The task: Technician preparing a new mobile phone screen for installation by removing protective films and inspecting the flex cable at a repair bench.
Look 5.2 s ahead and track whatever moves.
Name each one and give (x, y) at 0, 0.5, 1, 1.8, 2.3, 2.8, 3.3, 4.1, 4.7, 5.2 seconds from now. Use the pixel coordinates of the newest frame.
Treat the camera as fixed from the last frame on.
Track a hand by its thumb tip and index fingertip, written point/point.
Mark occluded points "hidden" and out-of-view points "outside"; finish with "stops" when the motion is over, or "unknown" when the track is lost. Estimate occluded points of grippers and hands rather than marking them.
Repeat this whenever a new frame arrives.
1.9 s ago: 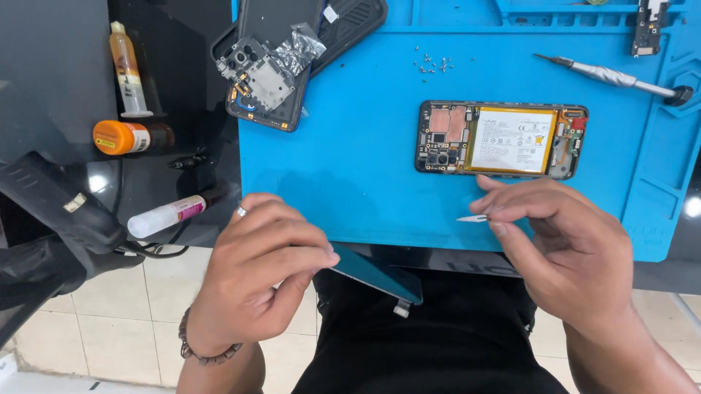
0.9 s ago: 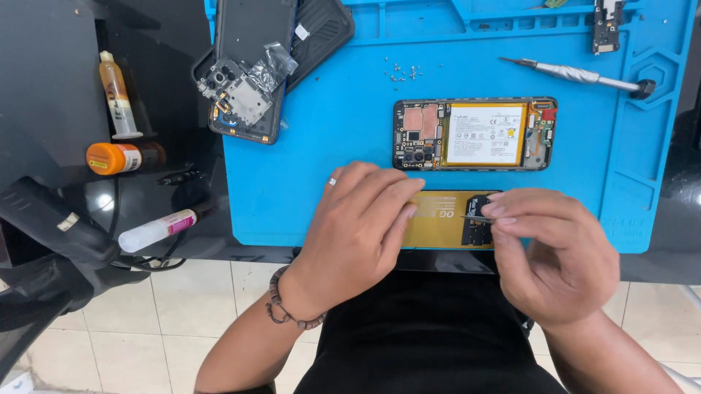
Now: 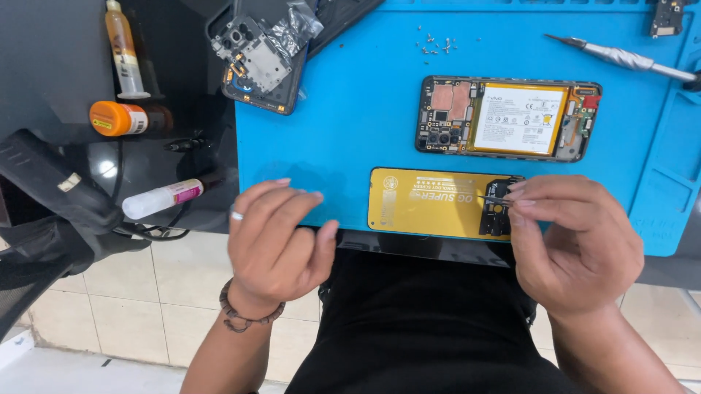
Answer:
small metal scalpel blade: (498, 200) (504, 214) (478, 227) (451, 239) (449, 238) stops
left hand: (339, 228)/(313, 240) (419, 230)/(433, 183) (425, 232)/(429, 200) (427, 242)/(420, 243) (425, 241)/(420, 243) stops
right hand: (518, 198)/(524, 211) (526, 210)/(524, 216) (501, 224)/(494, 226) (468, 241)/(467, 245) (467, 236)/(466, 244) (473, 232)/(464, 243) (472, 235)/(458, 241) stops

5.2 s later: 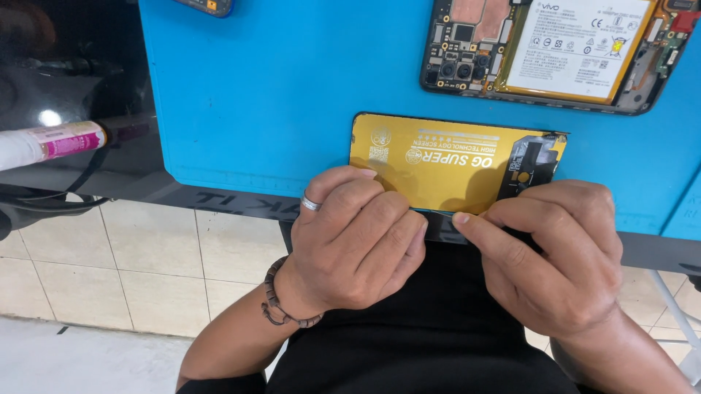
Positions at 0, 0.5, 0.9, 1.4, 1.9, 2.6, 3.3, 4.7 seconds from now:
right hand: (489, 217)/(459, 218) (489, 220)/(461, 219) (484, 219)/(461, 218) (482, 218)/(459, 218) (488, 222)/(459, 218) (483, 220)/(461, 218) (481, 223)/(460, 217) (471, 216)/(472, 222)

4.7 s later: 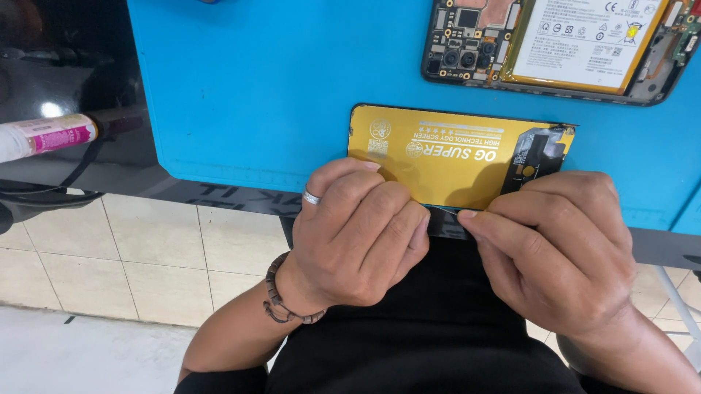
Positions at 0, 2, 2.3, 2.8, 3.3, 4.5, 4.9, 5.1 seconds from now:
phone screen with yellow backing: (457, 159) (452, 157) (452, 157) (448, 155) (451, 154) (468, 170) (477, 176) (469, 178)
small metal scalpel blade: (451, 212) outside outside stops
left hand: (422, 210)/(412, 210) (194, 112)/(206, 89) (191, 49)/(166, 21) (395, 198)/(390, 96) (403, 198)/(402, 94) (393, 132)/(423, 91) (406, 143)/(461, 122) (399, 150)/(454, 139)
right hand: (472, 213)/(473, 219) outside outside (502, 227)/(563, 110) (499, 216)/(540, 79) (505, 239)/(553, 130) (575, 204)/(583, 169) (562, 205)/(575, 178)

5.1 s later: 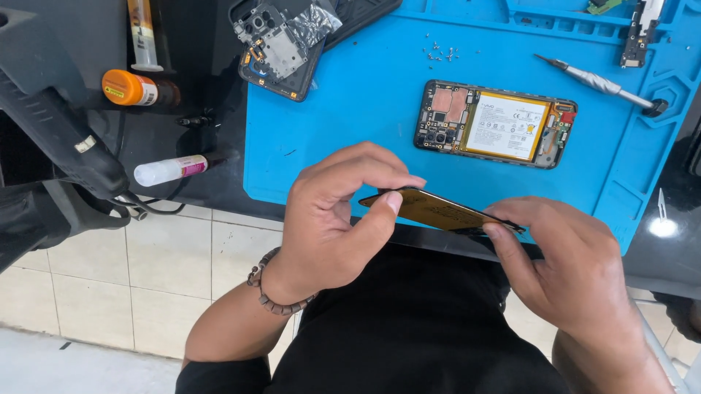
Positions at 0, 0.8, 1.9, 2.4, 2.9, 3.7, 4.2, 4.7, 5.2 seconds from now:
phone screen with yellow backing: (439, 211) (438, 212) (468, 214) (460, 209) (452, 206) (448, 210) (449, 214) (413, 244) (444, 251)
left hand: (397, 192)/(418, 188) (418, 211)/(433, 192) (437, 270)/(458, 246) (440, 272)/(454, 247) (446, 267)/(458, 247) (453, 271)/(468, 254) (435, 259)/(454, 241) (439, 251)/(430, 233) (444, 266)/(438, 246)
right hand: (489, 228)/(495, 213) (494, 238)/(545, 205) (479, 281)/(567, 293) (502, 284)/(528, 244) (491, 250)/(582, 268) (492, 269)/(559, 261) (514, 260)/(597, 246) (484, 247)/(485, 218) (486, 252)/(493, 239)

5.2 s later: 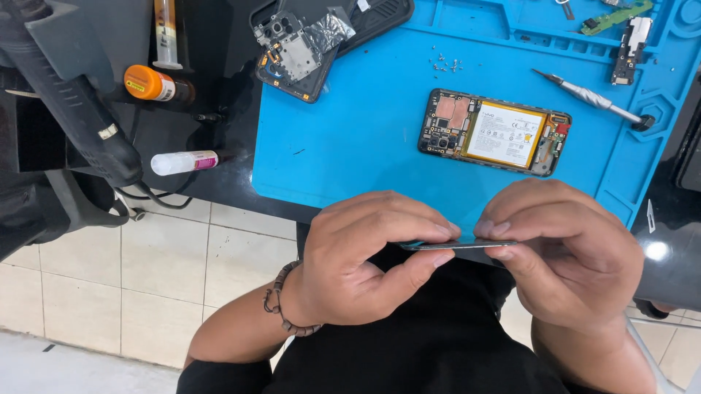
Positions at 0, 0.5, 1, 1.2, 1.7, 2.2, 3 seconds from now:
phone screen with yellow backing: (449, 246) (479, 233) (504, 204) (495, 200) (517, 212) (492, 181) (471, 179)
left hand: (453, 252)/(448, 233) (424, 259)/(464, 237) (490, 262)/(467, 187) (497, 255)/(458, 172) (455, 226)/(455, 178) (440, 211)/(434, 162) (427, 199)/(422, 189)
right hand: (490, 243)/(498, 232) (538, 206)/(539, 193) (541, 254)/(532, 138) (519, 253)/(525, 148) (587, 204)/(496, 136) (554, 170)/(516, 146) (515, 184)/(500, 174)

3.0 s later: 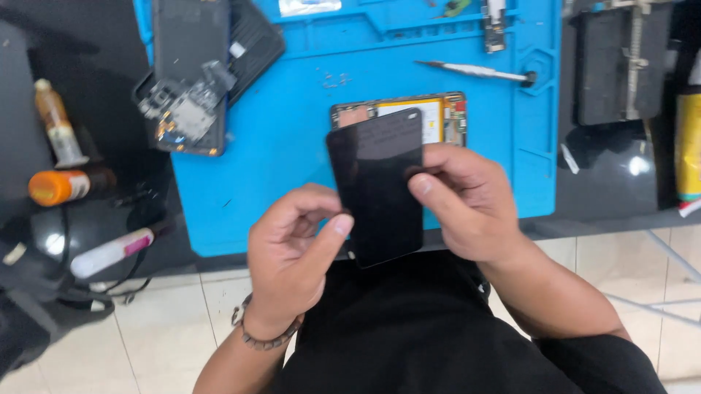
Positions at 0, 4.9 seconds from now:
phone screen with yellow backing: (379, 186) (334, 151)
left hand: (344, 218)/(338, 210) (309, 162)/(308, 151)
right hand: (418, 180)/(406, 173) outside

